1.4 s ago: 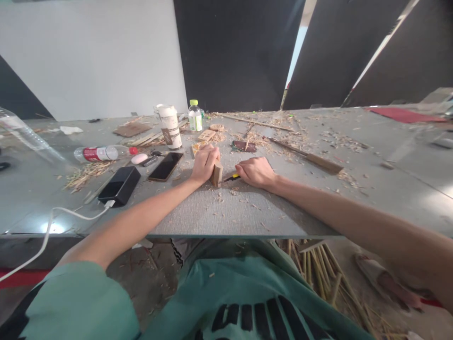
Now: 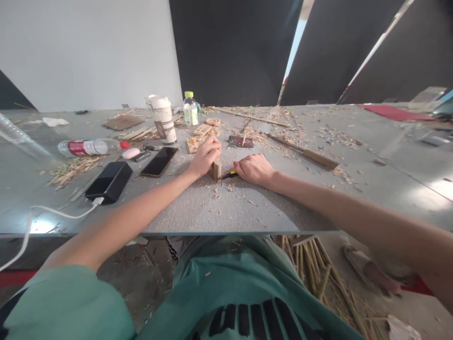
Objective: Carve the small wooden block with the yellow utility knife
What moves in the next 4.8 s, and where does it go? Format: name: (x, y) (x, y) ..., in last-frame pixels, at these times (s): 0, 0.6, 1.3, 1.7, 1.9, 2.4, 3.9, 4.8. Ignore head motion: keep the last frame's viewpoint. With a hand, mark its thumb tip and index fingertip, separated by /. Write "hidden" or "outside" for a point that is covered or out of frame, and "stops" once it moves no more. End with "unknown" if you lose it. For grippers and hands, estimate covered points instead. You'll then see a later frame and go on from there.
small wooden block: (216, 169) (216, 167) (215, 166) (214, 167) (215, 167) (206, 154) (219, 170) (217, 171)
yellow utility knife: (233, 173) (231, 173) (230, 172) (232, 173) (236, 168) (241, 161) (240, 166) (237, 168)
left hand: (219, 150)/(214, 157) (218, 151)/(214, 158) (221, 149)/(217, 158) (219, 148)/(214, 157) (218, 149)/(213, 157) (203, 140)/(202, 148) (226, 147)/(219, 161) (226, 149)/(218, 162)
right hand: (233, 163)/(244, 173) (232, 164)/(243, 174) (232, 164)/(241, 173) (232, 163)/(243, 174) (237, 158)/(244, 171) (240, 154)/(247, 167) (238, 171)/(240, 168) (232, 178)/(240, 169)

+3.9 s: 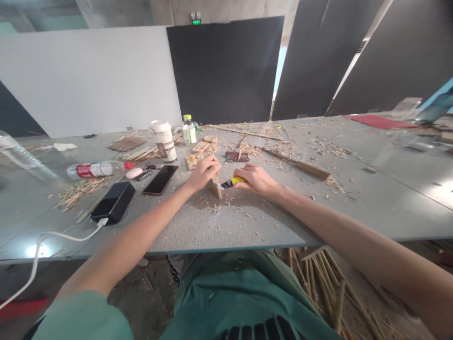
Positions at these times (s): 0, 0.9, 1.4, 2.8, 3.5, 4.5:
yellow utility knife: (236, 181) (233, 184) (249, 157) (244, 169) (232, 192) (236, 184)
right hand: (234, 187)/(237, 183) (229, 193)/(236, 184) (243, 161)/(247, 165) (236, 176)/(246, 173) (228, 200)/(235, 191) (232, 189)/(242, 184)

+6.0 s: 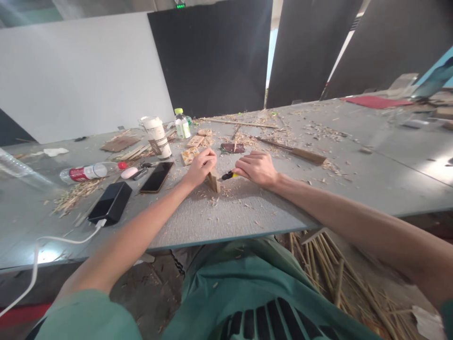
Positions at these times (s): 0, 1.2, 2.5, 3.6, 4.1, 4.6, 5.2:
yellow utility knife: (236, 174) (234, 177) (234, 183) (236, 175) (235, 182) (237, 174) (235, 182)
right hand: (231, 171)/(240, 172) (226, 183)/(237, 176) (227, 193)/(237, 180) (227, 181)/(239, 175) (228, 191)/(238, 180) (228, 177)/(241, 173) (229, 188)/(240, 180)

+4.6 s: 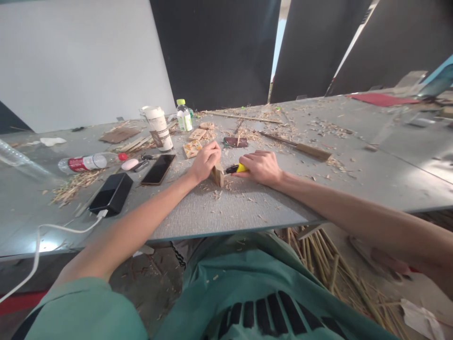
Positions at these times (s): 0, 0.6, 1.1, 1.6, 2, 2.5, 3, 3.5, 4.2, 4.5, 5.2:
yellow utility knife: (241, 168) (239, 176) (251, 157) (236, 175) (254, 136) (236, 176) (259, 136) (240, 175) (237, 176) (245, 153) (227, 178)
left hand: (221, 149)/(215, 164) (224, 152)/(218, 164) (224, 151)/(218, 164) (217, 148)/(213, 162) (219, 149)/(214, 164) (220, 149)/(215, 163) (222, 150)/(217, 165) (222, 150)/(219, 164) (221, 150)/(217, 164) (224, 153)/(222, 165) (221, 155)/(221, 151)
right hand: (232, 171)/(244, 168) (233, 182)/(244, 174) (243, 160)/(255, 161) (230, 185)/(240, 174) (241, 152)/(248, 156) (230, 187)/(239, 176) (250, 143)/(253, 149) (234, 186)/(241, 176) (232, 186)/(240, 175) (234, 161)/(245, 159) (224, 187)/(228, 176)

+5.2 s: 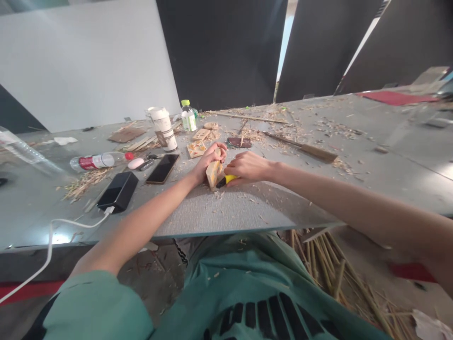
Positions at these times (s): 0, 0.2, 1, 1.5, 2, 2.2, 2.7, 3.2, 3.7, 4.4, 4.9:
yellow utility knife: (229, 178) (226, 179) (237, 157) (224, 182) (236, 151) (230, 175) (225, 178) (227, 174) (239, 166) (231, 175) (249, 152)
left hand: (223, 155)/(223, 152) (222, 150)/(222, 154) (229, 153)/(230, 148) (229, 152)/(232, 150) unknown
right hand: (225, 187)/(230, 177) (222, 186)/(227, 176) (227, 165)/(236, 160) (218, 185)/(229, 180) (230, 155)/(238, 157) (227, 178)/(237, 173) (220, 180)/(232, 177) (223, 176)/(236, 173) (236, 160)/(246, 164) (226, 177)/(238, 174) (247, 143)/(251, 155)

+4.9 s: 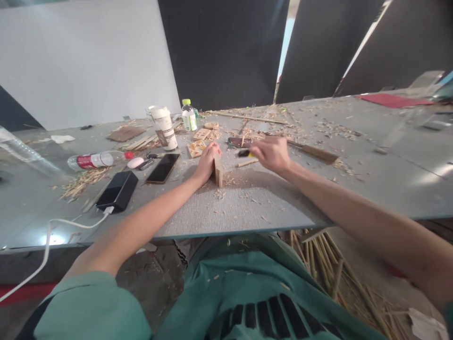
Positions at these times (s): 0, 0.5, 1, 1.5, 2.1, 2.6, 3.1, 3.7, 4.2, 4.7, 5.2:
yellow utility knife: (251, 153) (233, 181) (259, 132) (234, 178) (236, 177) (242, 152) (234, 174) (233, 182) stops
right hand: (250, 144)/(252, 155) (227, 178)/(241, 176) (259, 134)/(252, 150) (229, 178)/(242, 175) (233, 174)/(243, 173) (239, 152)/(242, 159) (229, 173)/(241, 172) (227, 180)/(239, 178) (228, 177)/(241, 177) stops

